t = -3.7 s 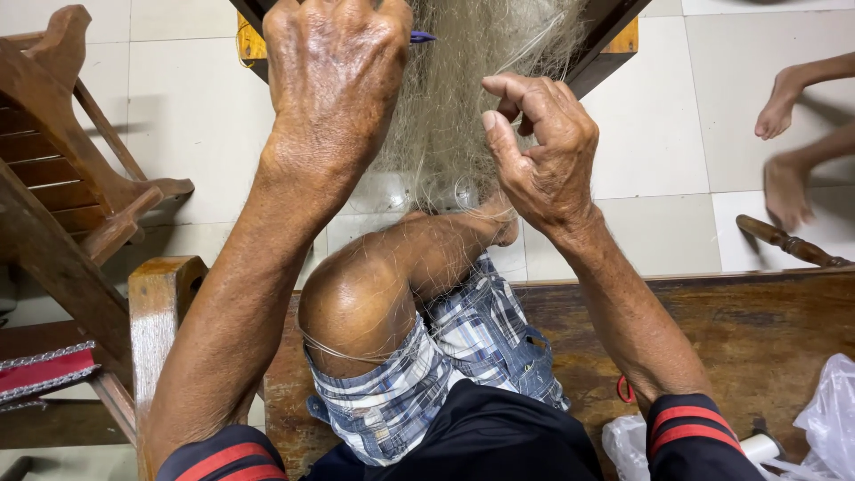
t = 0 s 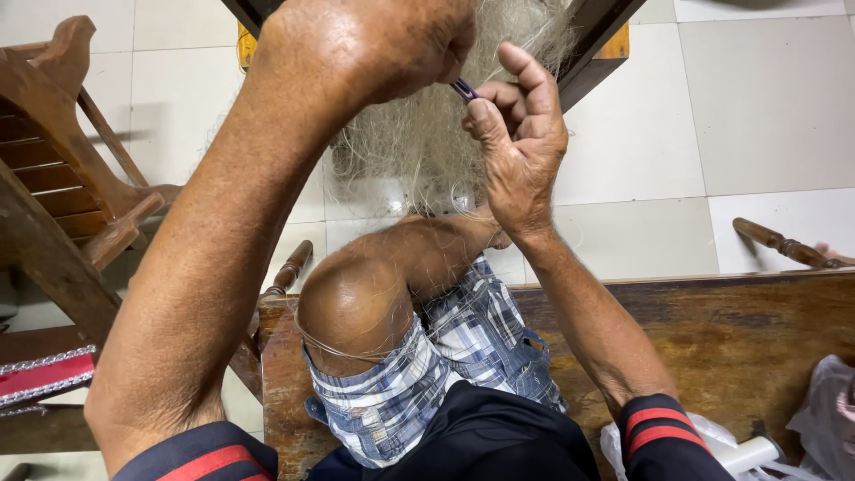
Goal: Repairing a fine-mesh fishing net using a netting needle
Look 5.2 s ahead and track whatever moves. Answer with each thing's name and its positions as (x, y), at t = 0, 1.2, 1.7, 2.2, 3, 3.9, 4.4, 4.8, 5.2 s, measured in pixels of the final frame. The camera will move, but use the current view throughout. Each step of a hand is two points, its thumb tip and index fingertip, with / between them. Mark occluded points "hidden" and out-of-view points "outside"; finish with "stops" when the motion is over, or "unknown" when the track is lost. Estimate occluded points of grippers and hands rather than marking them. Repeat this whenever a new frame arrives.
blue plastic netting needle: (462, 88) (493, 111) (552, 156) (538, 188) (575, 168) (538, 213) (504, 239) (509, 260) (509, 276)
fine-mesh translucent fishing net: (421, 127) (470, 102) (461, 109) (457, 99) (437, 103) (399, 109) (408, 110) (421, 96) (426, 105)
left hand: (425, 43)/(438, 45) (445, 69)/(449, 47) (442, 95)/(436, 85) (432, 96)/(426, 110) (361, 118)/(359, 138) (271, 120)/(292, 134) (295, 129)/(320, 147) (295, 139)/(315, 154) (323, 134)/(345, 143)
right hand: (477, 99)/(508, 52) (496, 140)/(503, 115) (559, 182)/(562, 162) (542, 208)/(541, 185) (602, 162)/(573, 159) (549, 215)/(530, 202) (497, 257)/(488, 231) (499, 273)/(491, 251) (499, 286)/(494, 267)

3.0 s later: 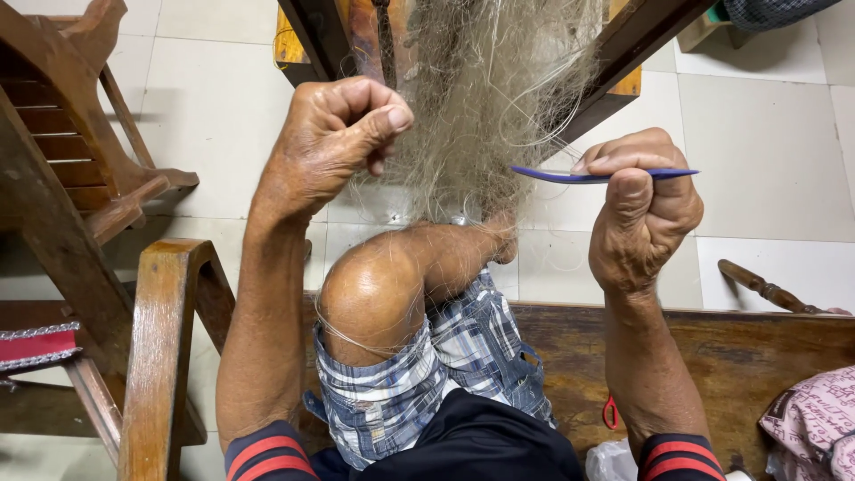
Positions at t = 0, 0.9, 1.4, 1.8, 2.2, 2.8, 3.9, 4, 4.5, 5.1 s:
blue plastic netting needle: (604, 176) (569, 213) (542, 230) (541, 252) (539, 267) (566, 258) (544, 274) (542, 276) (535, 294) (518, 321)
fine-mesh translucent fishing net: (478, 107) (450, 106) (468, 103) (474, 94) (483, 100) (481, 98) (486, 100) stops
left hand: (408, 112)/(400, 131) (331, 102)/(344, 119) (364, 108)/(377, 130) (353, 121)/(365, 139) (385, 116)/(399, 129) (397, 127)/(415, 146) (402, 154)/(422, 170) (399, 155)/(422, 168) (408, 162)/(430, 171) (410, 155)/(426, 168)
right hand: (632, 170)/(601, 170) (583, 213)/(559, 204) (538, 243)/(524, 223) (534, 261)/(522, 244) (531, 275)/(523, 259) (565, 265)/(551, 248) (535, 282)/(527, 262) (531, 281)/(525, 263) (520, 301)/(514, 281) (499, 331)/(498, 308)

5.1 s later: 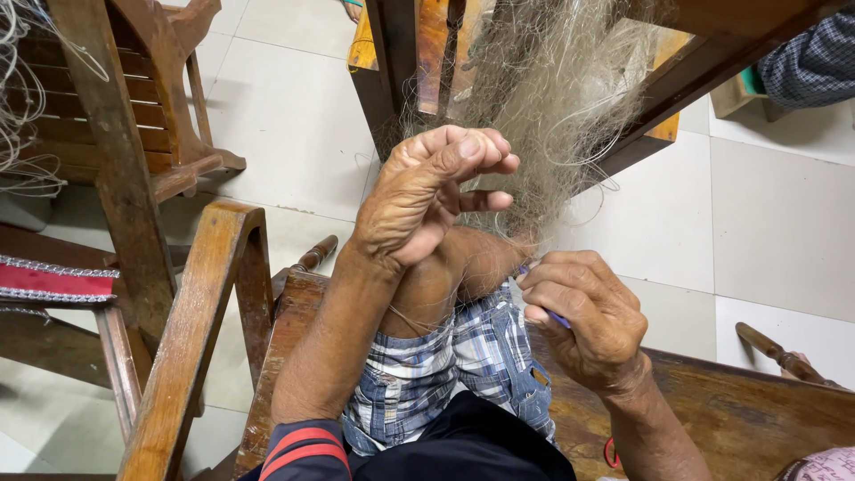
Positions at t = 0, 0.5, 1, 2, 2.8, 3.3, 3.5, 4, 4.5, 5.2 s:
blue plastic netting needle: (548, 309) (539, 327) (536, 332) (525, 343) (516, 341) (518, 335) (516, 337) (576, 326) (598, 197) (563, 211)
fine-mesh translucent fishing net: (550, 110) (551, 112) (551, 113) (556, 113) (544, 115) (555, 108) (563, 107) (557, 101) (550, 98) (544, 93)
left hand: (475, 146)/(485, 160) (482, 137)/(490, 153) (481, 148)/(488, 159) (487, 148)/(495, 160) (470, 164)/(477, 172) (512, 151)/(513, 157) (527, 153)/(533, 155) (539, 175)/(537, 170) (526, 187)/(520, 195) (526, 190)/(526, 199)
right hand: (530, 312)/(529, 297) (518, 324)/(516, 310) (514, 329)/(511, 314) (505, 338)/(504, 325) (496, 337)/(495, 324) (503, 335)/(496, 319) (500, 337)/(492, 318) (552, 334)/(535, 317) (597, 157)/(577, 140) (542, 164)/(541, 145)

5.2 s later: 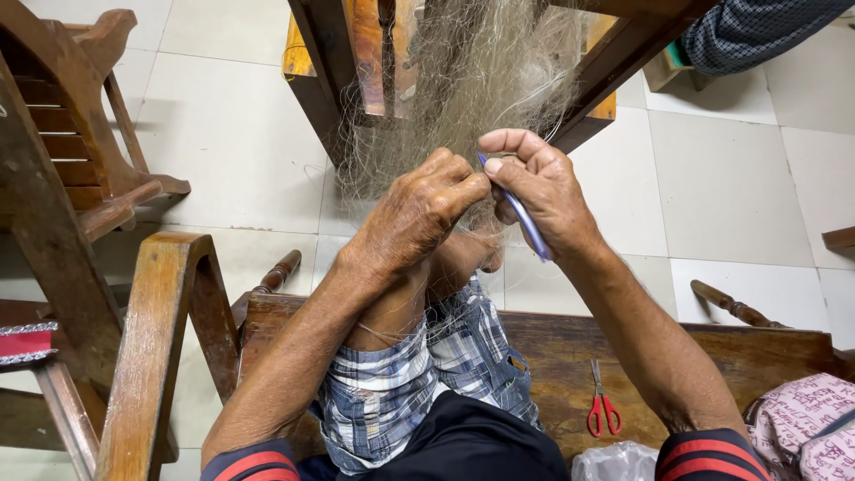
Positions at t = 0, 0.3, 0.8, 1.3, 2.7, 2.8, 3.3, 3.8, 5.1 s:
blue plastic netting needle: (516, 207) (529, 206) (497, 181) (501, 198) (638, 374) (630, 364) (614, 386) (642, 390) (603, 403)
fine-mesh translucent fishing net: (481, 94) (481, 92) (483, 92) (484, 96) (496, 99) (498, 98) (491, 101) (493, 99) (503, 112)
left hand: (476, 191)/(478, 201) (489, 186)/(486, 198) (479, 180)/(485, 183) (484, 170)/(485, 169) (482, 136)/(480, 146) (486, 128)/(483, 139) (475, 104)/(469, 121) (471, 94)/(467, 112) (499, 95)/(499, 108)
right hand: (489, 163)/(486, 145) (487, 166)/(478, 157) (486, 179)/(476, 176) (505, 228)/(512, 243) (590, 343)/(552, 335) (576, 347)/(537, 350) (581, 380)/(554, 390) (608, 382)/(587, 394) (584, 398)/(561, 406)

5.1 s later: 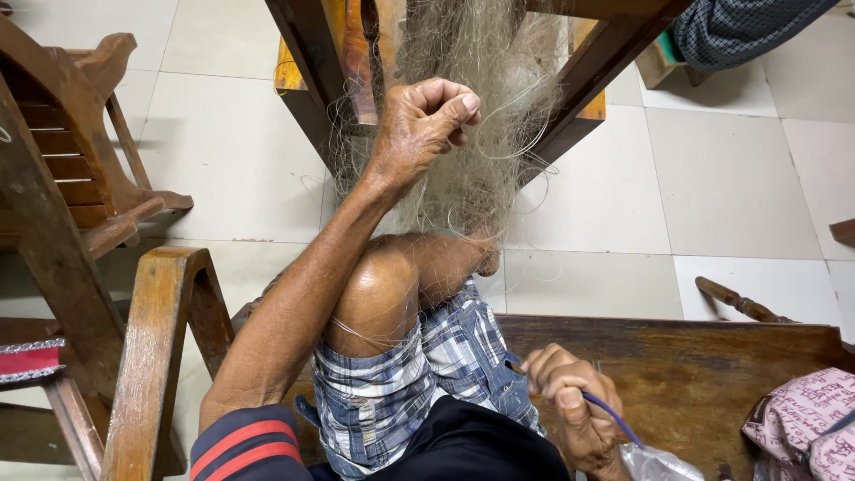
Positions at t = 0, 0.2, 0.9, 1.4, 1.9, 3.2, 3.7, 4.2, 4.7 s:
blue plastic netting needle: (585, 395) (569, 404) (556, 417) (562, 419) (697, 320) (618, 100) (596, 124) (662, 16) (582, 3)
fine-mesh translucent fishing net: (481, 114) (481, 117) (481, 117) (484, 113) (482, 107) (473, 82) (468, 83) (481, 75) (482, 86)
left hand: (475, 97)/(477, 110) (481, 94)/(483, 109) (494, 82)/(491, 110) (498, 95)/(494, 111) (477, 85)/(470, 106) (459, 83)/(459, 97) (458, 81)/(458, 94) (487, 64)/(487, 79) (494, 62)/(494, 72)
right hand: (566, 391)/(546, 400) (548, 398)/(530, 408) (529, 406)/(512, 415) (534, 410)/(516, 419) (689, 300)/(681, 264) (588, 120)/(577, 93) (610, 124)/(557, 78) (608, 30)/(570, 32) (555, 15)/(561, 4)

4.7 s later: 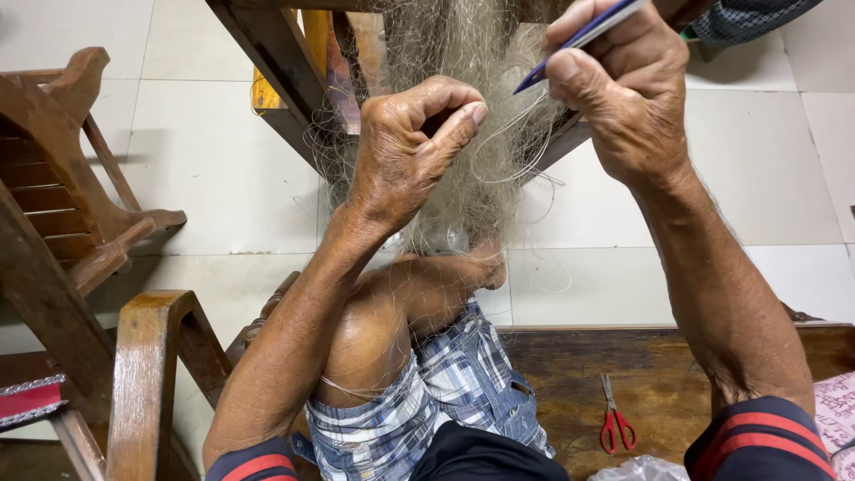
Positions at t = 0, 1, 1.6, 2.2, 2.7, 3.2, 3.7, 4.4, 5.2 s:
blue plastic netting needle: (585, 36) (529, 46) (511, 57) (518, 71) (494, 102) (488, 94) (495, 102) (501, 195) (568, 319)
fine-mesh translucent fishing net: (470, 134) (469, 136) (462, 140) (465, 152) (465, 153) (465, 152) (475, 146) (473, 121) (474, 120)
left hand: (483, 107)/(483, 117) (476, 106)/(478, 115) (472, 91)/(472, 102) (484, 99)/(479, 116) (488, 97)/(476, 120) (482, 95)/(471, 111) (487, 95)/(483, 115) (477, 108)/(475, 123) (471, 135)/(469, 146)
right hand: (552, 54)/(559, 33) (520, 52)/(511, 60) (494, 79)/(487, 79) (526, 40)/(514, 50) (491, 89)/(495, 41) (514, 104)/(509, 32) (471, 195)/(483, 194) (475, 244)/(499, 254) (546, 324)/(557, 291)

